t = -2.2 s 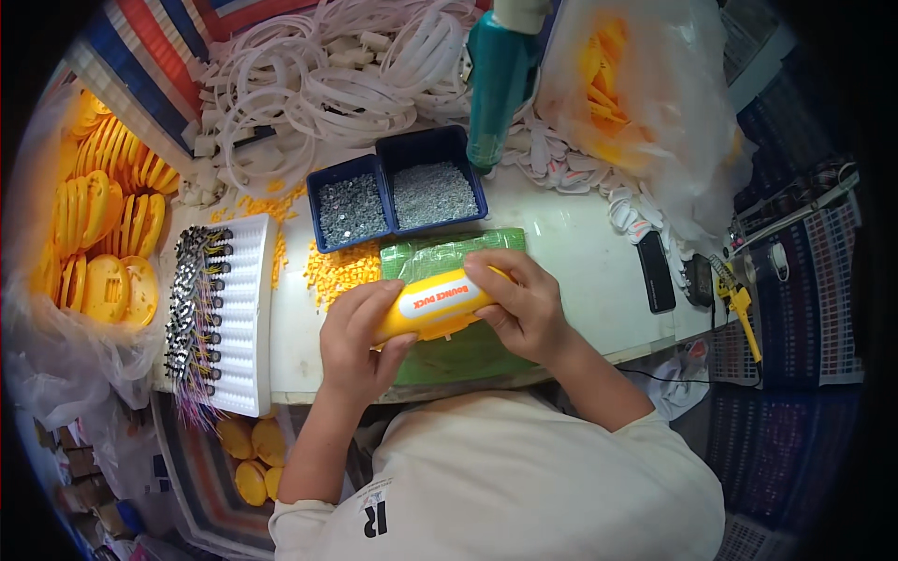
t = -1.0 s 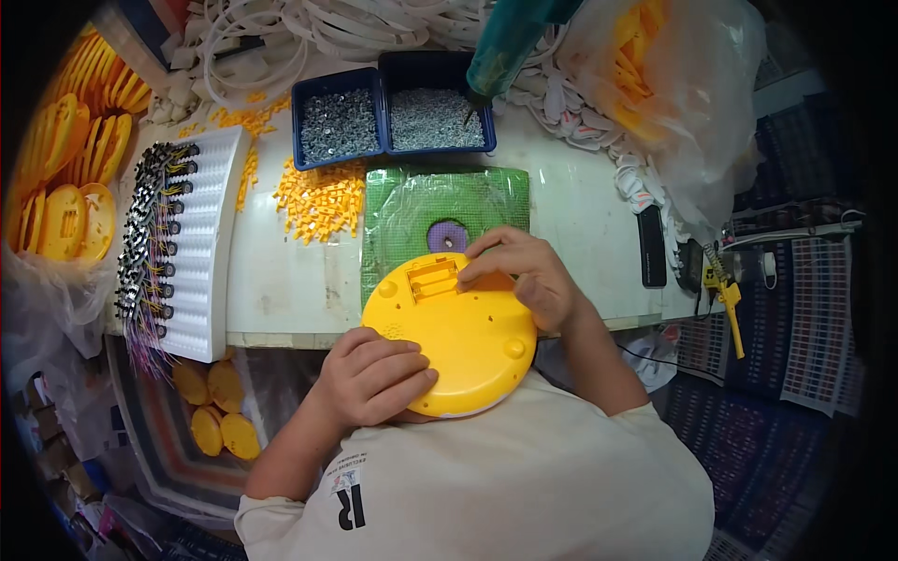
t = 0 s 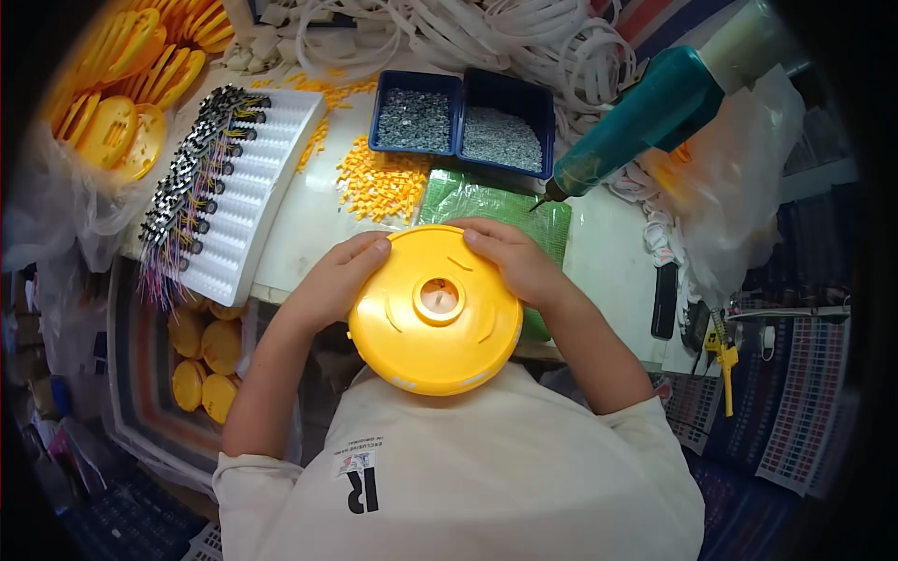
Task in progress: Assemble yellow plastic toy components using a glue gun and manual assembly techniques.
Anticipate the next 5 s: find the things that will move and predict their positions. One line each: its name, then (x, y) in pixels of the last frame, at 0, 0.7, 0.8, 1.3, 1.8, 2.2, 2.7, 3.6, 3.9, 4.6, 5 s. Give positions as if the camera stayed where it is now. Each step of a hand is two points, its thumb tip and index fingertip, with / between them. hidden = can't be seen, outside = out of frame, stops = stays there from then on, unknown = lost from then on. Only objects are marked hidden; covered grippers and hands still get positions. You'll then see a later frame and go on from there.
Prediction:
assembled round yellow toy with label: (436, 310) (184, 372) (175, 383) (245, 394) (251, 377) (247, 368) (222, 250) hidden hidden hidden hidden
round yellow plastic base shell: (143, 142) (143, 142) (143, 142) (143, 142) (143, 142) (143, 142) (143, 142) (146, 138) (149, 140) (410, 228) (488, 259)
left hand: (386, 239)/(399, 245) (166, 393)/(151, 384) (149, 405)/(148, 402) (243, 399)/(235, 407) (258, 385)/(247, 392) (244, 371)/(236, 377) (246, 252)/(243, 257) (140, 171)/(143, 165) (150, 173)/(152, 172) (334, 295)/(349, 289) (396, 243)/(417, 218)
right hand: (463, 233)/(441, 229) (376, 312)/(362, 298) (377, 321)/(364, 308) (373, 317)/(366, 309) (385, 294)/(380, 291) (380, 297)/(380, 292) (389, 296)/(395, 292) (363, 314)/(372, 306) (355, 322)/(363, 313) (482, 213)/(459, 216) (540, 291)/(530, 300)

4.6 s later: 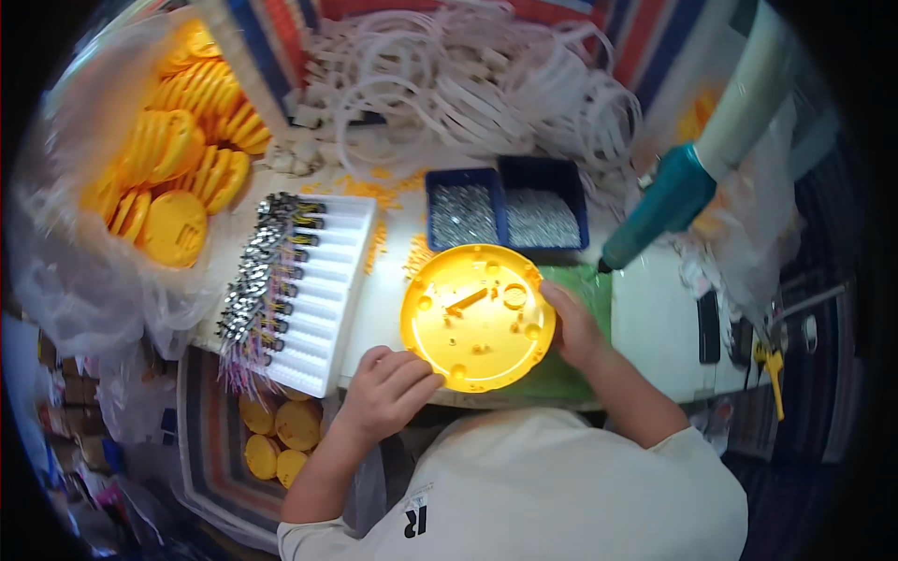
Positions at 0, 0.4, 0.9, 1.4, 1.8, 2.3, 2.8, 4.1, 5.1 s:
round yellow plastic base shell: (477, 317) (553, 328) (557, 348) (558, 348) (548, 351) stops
small white gearbox: hidden hidden hidden hidden hidden (427, 270) (561, 356) (556, 340) (544, 345)
left hand: (420, 384)/(433, 379) (467, 331)/(482, 308) (515, 312)/(533, 287) (372, 154)/(374, 136) (373, 155)/(369, 148) (419, 280)/(413, 256) (531, 383)/(543, 377) (547, 360)/(561, 317) (523, 225)/(522, 211)
right hand: (537, 294)/(517, 298) (595, 352)/(588, 360) (572, 318)/(574, 287) (608, 342)/(610, 331) (632, 341)/(636, 323) (587, 423)/(605, 408) (574, 364)/(573, 338) (565, 352)/(570, 343) (538, 226)/(540, 219)

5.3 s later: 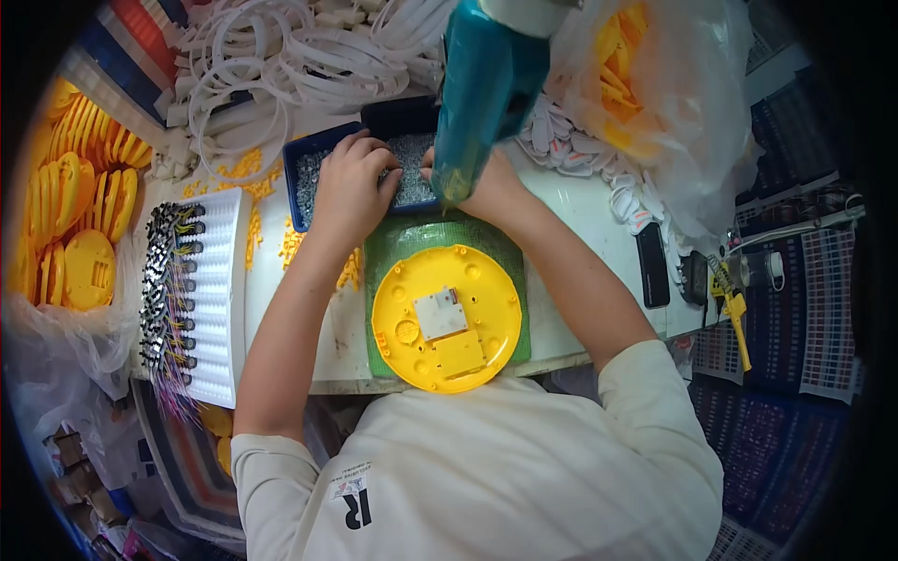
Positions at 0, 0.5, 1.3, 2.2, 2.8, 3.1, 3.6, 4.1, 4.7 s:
teal electric screwdriver: (485, 95) (485, 95) (485, 95) (485, 95) (485, 95) (485, 95) (485, 95) (485, 95) (559, 233)
left hand: (395, 171)/(392, 163) (403, 291)/(401, 283) (414, 306)/(408, 302) (406, 183)/(405, 169) (406, 175)/(399, 167) (406, 252)/(403, 242) (426, 347)/(422, 338) (446, 340)/(441, 296) (452, 332)/(444, 284)
right hand: (424, 171)/(431, 159) (487, 260)/(481, 249) (448, 296)/(449, 286) (457, 186)/(464, 178) (464, 335)/(467, 327) (463, 337)/(467, 329) (471, 335)/(473, 319) (597, 168)/(507, 100) (603, 265)/(483, 227)

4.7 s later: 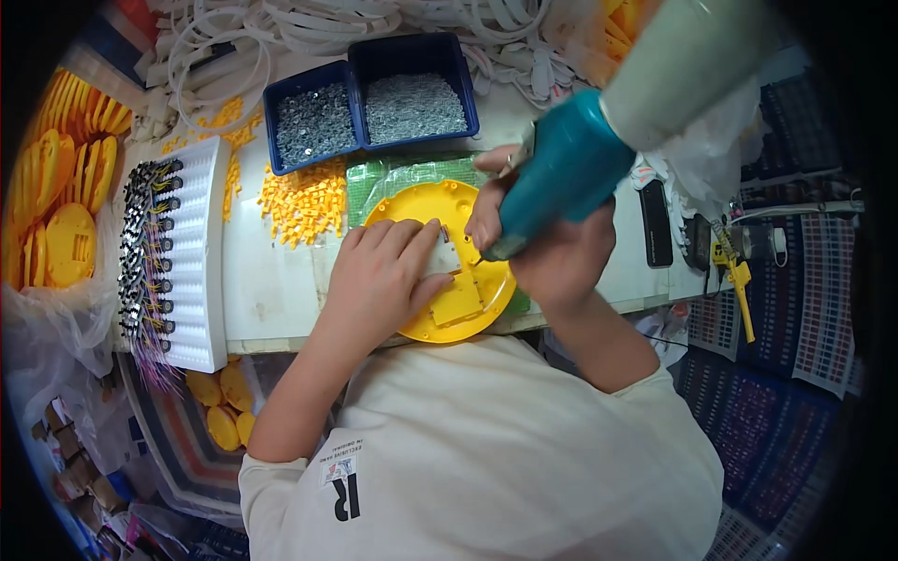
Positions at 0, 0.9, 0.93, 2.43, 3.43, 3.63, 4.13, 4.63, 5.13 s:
teal electric screwdriver: (561, 171) (593, 191) (595, 191) (532, 224) (506, 160) (503, 165) (473, 170) (471, 167) (496, 251)
left hand: (443, 280)/(434, 227) (453, 269)/(452, 251) (454, 269)/(453, 253) (449, 280)/(437, 214) (430, 330)/(428, 276) (431, 329)/(429, 275) (430, 328)/(429, 275) (431, 327)/(430, 274) (431, 321)/(416, 258)
right hand: (618, 194)/(477, 157) (666, 224)/(486, 161) (667, 225)/(489, 160) (575, 238)/(450, 221) (541, 160)/(421, 158) (532, 165)/(418, 165) (494, 179)/(379, 178) (487, 172)/(375, 172) (501, 260)/(406, 253)

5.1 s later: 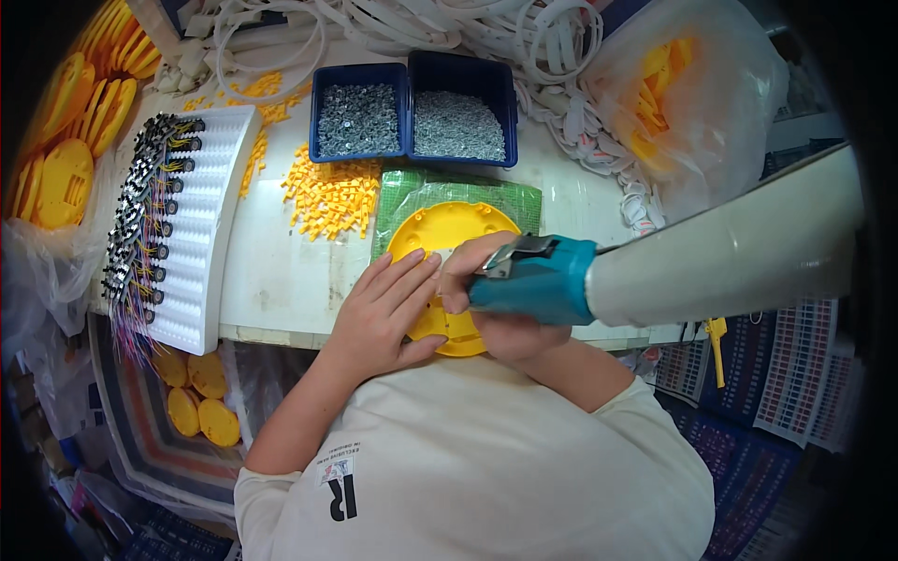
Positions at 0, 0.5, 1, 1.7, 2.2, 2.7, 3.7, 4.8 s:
teal electric screwdriver: (533, 280) (589, 221) (630, 148) (630, 148) (630, 148) (630, 148) (630, 148) (563, 224)
small speaker with wires and switch: hidden hidden hidden (145, 192) (430, 299) (417, 287) (447, 284) hidden
left hand: (439, 336)/(438, 273) (424, 324)/(420, 261) (136, 222)/(128, 216) (135, 201)/(129, 193) (381, 246)/(377, 205) (381, 256)/(377, 230) (353, 122)/(345, 114) (452, 294)/(456, 282)
right hand: (553, 290)/(451, 268) (632, 264)/(509, 175) (527, 255)/(503, 220) (548, 267)/(553, 244) (428, 280)/(397, 293) (413, 302)/(420, 280) (450, 287)/(453, 268) (625, 241)/(489, 201)

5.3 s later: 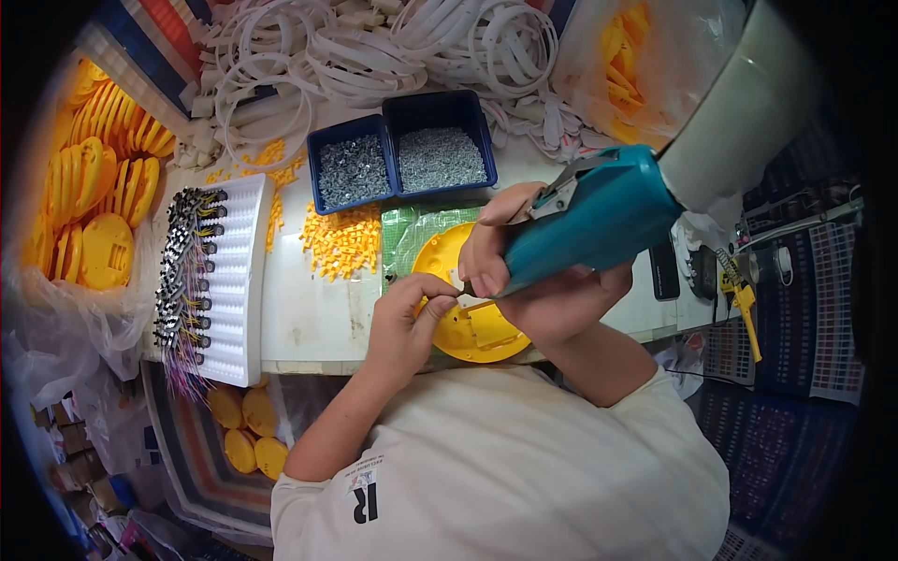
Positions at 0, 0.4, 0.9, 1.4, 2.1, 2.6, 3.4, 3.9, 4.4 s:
teal electric screwdriver: (589, 217) (606, 214) (599, 217) (633, 211) (635, 227) (600, 229) (499, 211) (470, 223) (480, 228)
left hand: (451, 301)/(450, 295) (447, 293)/(450, 288) (453, 283)/(466, 292) (443, 271)/(463, 279) (443, 269)/(472, 274) (331, 179)/(324, 172) (352, 203)/(344, 201) (452, 340)/(447, 328) (453, 336)/(447, 326)
right hand: (637, 237)/(482, 211) (651, 232)/(500, 198) (651, 238)/(501, 210) (683, 233)/(525, 187) (684, 254)/(527, 198) (638, 250)/(511, 209) (542, 213)/(433, 204) (499, 230)/(414, 233) (505, 240)/(413, 230)

